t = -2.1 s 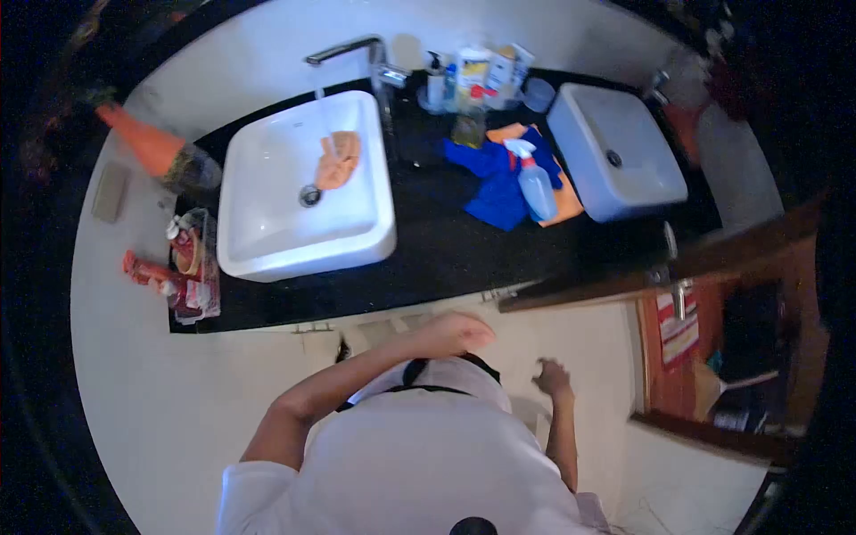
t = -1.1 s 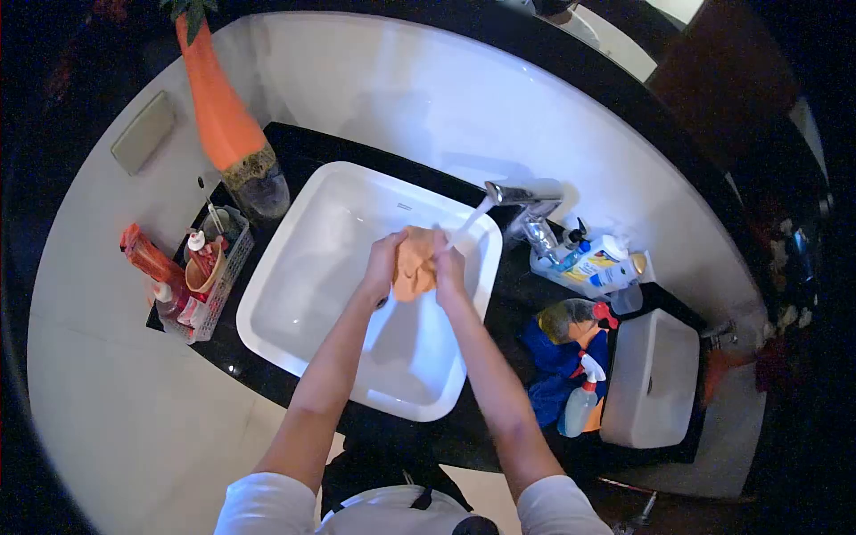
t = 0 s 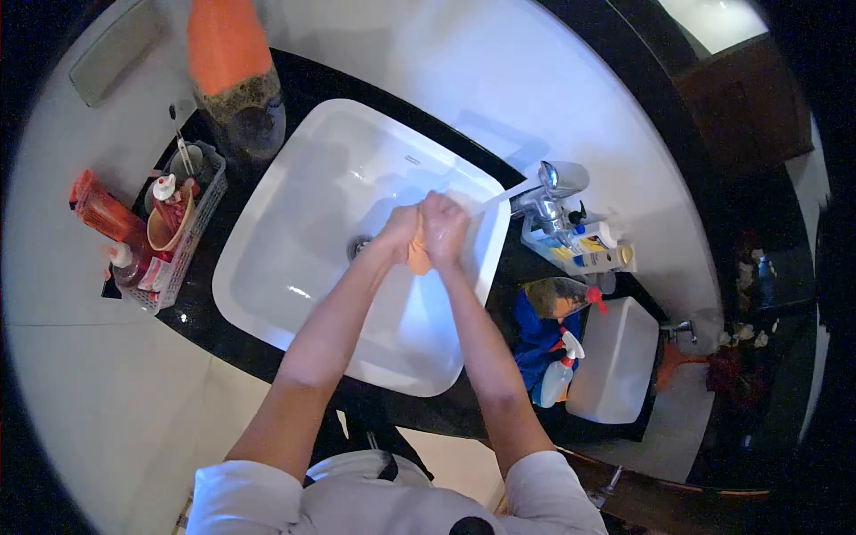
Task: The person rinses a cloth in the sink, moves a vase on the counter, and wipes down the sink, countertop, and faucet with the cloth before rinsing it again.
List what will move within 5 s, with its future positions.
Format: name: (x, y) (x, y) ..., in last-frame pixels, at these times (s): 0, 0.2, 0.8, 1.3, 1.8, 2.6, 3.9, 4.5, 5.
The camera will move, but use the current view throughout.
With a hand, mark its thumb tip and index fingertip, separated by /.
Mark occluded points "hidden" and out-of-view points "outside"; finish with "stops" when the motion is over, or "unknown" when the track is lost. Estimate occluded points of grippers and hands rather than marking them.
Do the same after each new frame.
wet orange cloth: (420, 247) (421, 247) (428, 252) (439, 226) (410, 260) (428, 219) (435, 215) (441, 225) (430, 228)
left hand: (427, 207)/(437, 222) (432, 200)/(441, 217) (434, 193)/(445, 209) (442, 185)/(446, 210) (428, 183)/(439, 202) (416, 159)/(430, 168) (440, 205)/(445, 211) (441, 192)/(457, 204) (444, 202)/(438, 200)
right hand: (422, 201)/(423, 214) (433, 203)/(433, 211) (440, 189)/(441, 200) (500, 184)/(474, 185) (417, 204)/(421, 216) (457, 193)/(449, 210) (426, 189)/(429, 195) (469, 180)/(460, 195) (449, 219)/(447, 217)

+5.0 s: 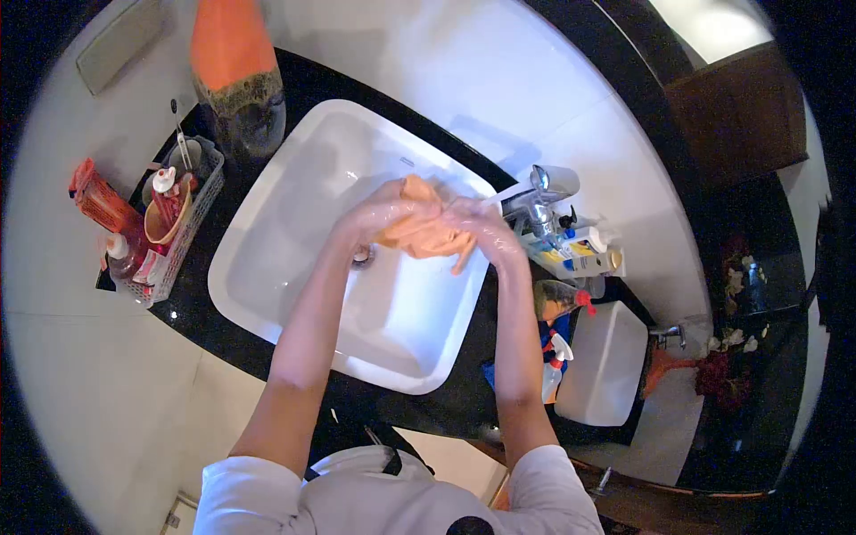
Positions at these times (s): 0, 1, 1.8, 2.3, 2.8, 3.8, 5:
wet orange cloth: (423, 227) (418, 214) (430, 243) (436, 229) (438, 232) (410, 252) (410, 252)
tall orange vase with flowers: (237, 67) (237, 67) (237, 67) (237, 67) (237, 67) (237, 67) (219, 46)
left hand: (437, 202)/(431, 201) (408, 189)/(423, 205) (427, 215)/(446, 236) (451, 201)/(441, 212) (424, 211)/(422, 220) (285, 161)/(270, 154) (260, 151)/(214, 142)
right hand: (441, 219)/(439, 218) (421, 182)/(422, 191) (431, 196)/(428, 195) (448, 201)/(428, 202) (467, 208)/(454, 204) (568, 224)/(567, 222) outside

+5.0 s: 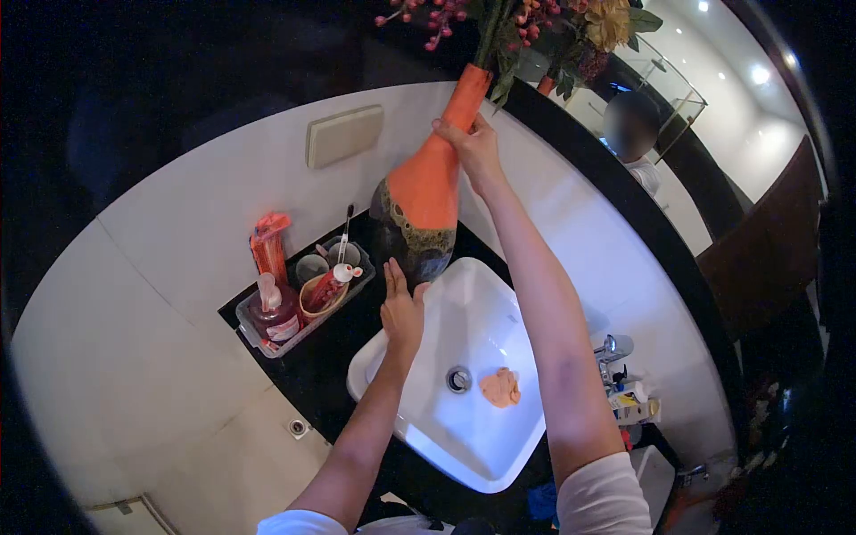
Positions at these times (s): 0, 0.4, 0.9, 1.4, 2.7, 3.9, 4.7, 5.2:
wet orange cloth: (500, 388) (500, 388) (500, 388) (500, 388) (500, 388) (480, 390) hidden hidden
tall orange vase with flowers: (424, 194) (443, 201) (449, 195) (440, 184) (447, 186) (459, 188) stops
left hand: (427, 285)/(390, 262) (417, 280)/(387, 250) (409, 264)/(381, 234) (405, 257)/(377, 222) (413, 245)/(383, 212) (498, 369)/(499, 385) (517, 379)/(512, 381) (520, 374)/(520, 389)
right hand: (436, 120)/(448, 110) (468, 127)/(484, 125) (485, 124)/(514, 138) (469, 113)/(512, 117) (458, 131)/(498, 125) (494, 392)/(503, 383) (515, 384)/(527, 382) (494, 415)/(505, 408)

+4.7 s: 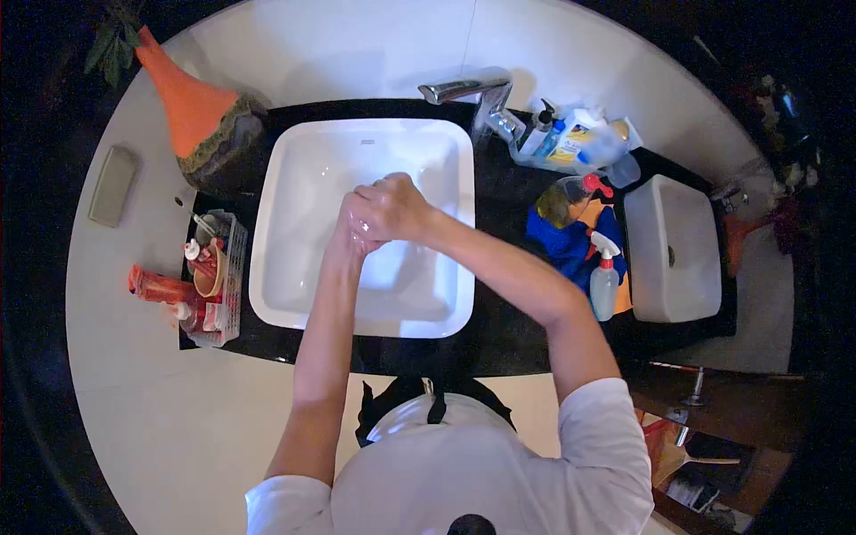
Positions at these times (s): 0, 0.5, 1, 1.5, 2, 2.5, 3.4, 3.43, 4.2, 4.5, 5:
wet orange cloth: hidden hidden (510, 126) (510, 79) (523, 79) (425, 84) (511, 114) (515, 114) (480, 112) (495, 126) (472, 178)
left hand: (390, 200)/(392, 204) (377, 197)/(395, 209) (389, 137)/(407, 150) (432, 80)/(448, 95) (407, 103)/(434, 102) (334, 153)/(357, 146) (477, 82)/(454, 71) (478, 76)/(455, 64) (500, 129)/(494, 100) (508, 127)/(495, 92) (479, 172)/(484, 154)
right hand: (352, 219)/(363, 208) (365, 262)/(367, 248) (514, 119)/(556, 102) (514, 67)/(504, 66) (483, 76)/(475, 69) (404, 100)/(402, 83) (517, 106)/(514, 117) (526, 106)/(521, 116) (537, 141)/(539, 129) (531, 160)/(527, 149) (494, 168)/(496, 162)

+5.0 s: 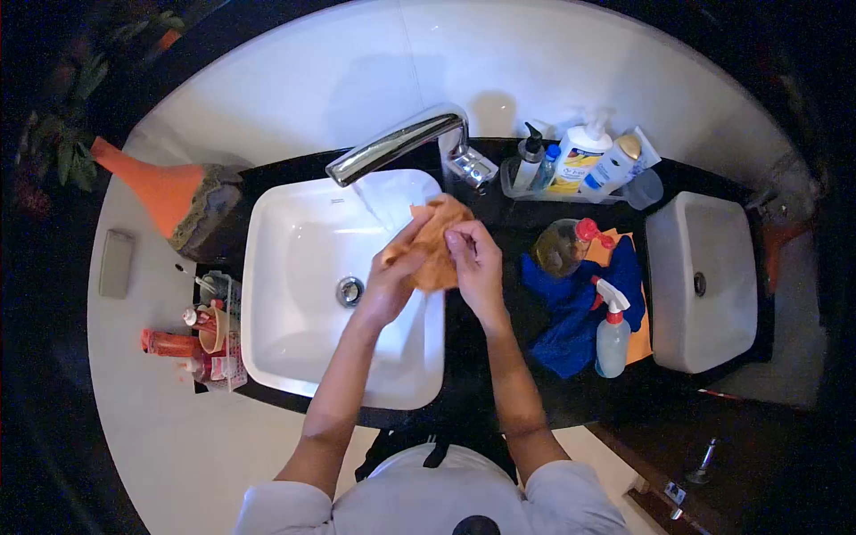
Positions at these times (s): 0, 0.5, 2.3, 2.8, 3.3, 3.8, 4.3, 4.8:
wet orange cloth: (432, 243) (435, 343) (499, 170) (498, 165) (472, 211) (450, 191) (454, 209) (480, 207)
left hand: (421, 248)/(432, 221) (410, 317)/(422, 309) (450, 301)/(426, 263) stops
right hand: (449, 235)/(455, 224) (439, 188)/(496, 159) (495, 169)/(502, 148) (509, 157)/(497, 138) (451, 217)/(462, 200) (434, 217)/(434, 191) (454, 235)/(453, 226) (457, 202)/(475, 185)

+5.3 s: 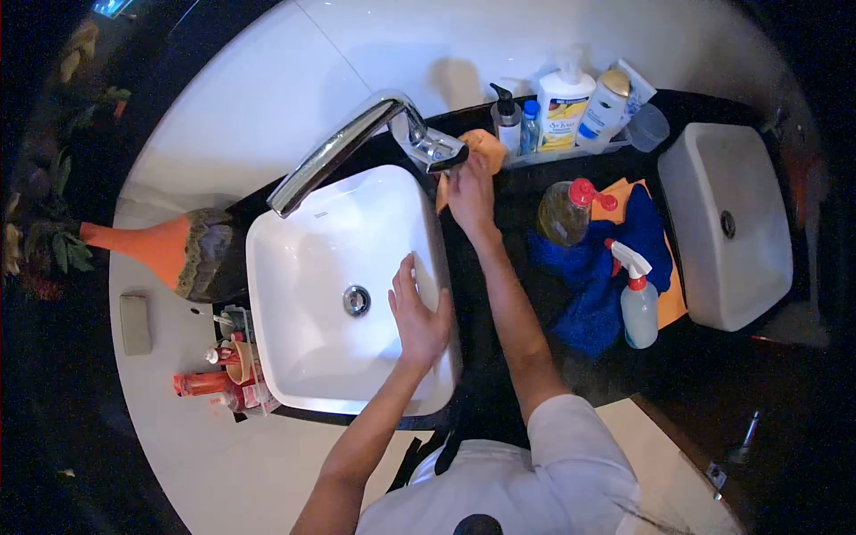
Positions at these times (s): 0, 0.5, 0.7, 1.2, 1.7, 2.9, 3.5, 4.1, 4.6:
wet orange cloth: (476, 158) (476, 278) (463, 246) (401, 246) (309, 181) (255, 381) (284, 294) (279, 236) (212, 281)
left hand: (445, 291)/(408, 257) (445, 293)/(409, 257) (443, 294)/(407, 258) (441, 296)/(400, 263) (289, 393)/(266, 381) (273, 383)/(275, 376) (285, 298)/(283, 285) (272, 243)/(281, 233) (206, 287)/(208, 266)
right hand: (456, 173)/(457, 158) (462, 303)/(459, 277) (469, 236)/(465, 212) (388, 247)/(380, 226) (311, 217)/(279, 206) (271, 427)/(255, 419) (315, 405)/(303, 395) (308, 403)/(301, 395) (317, 404)/(305, 394)

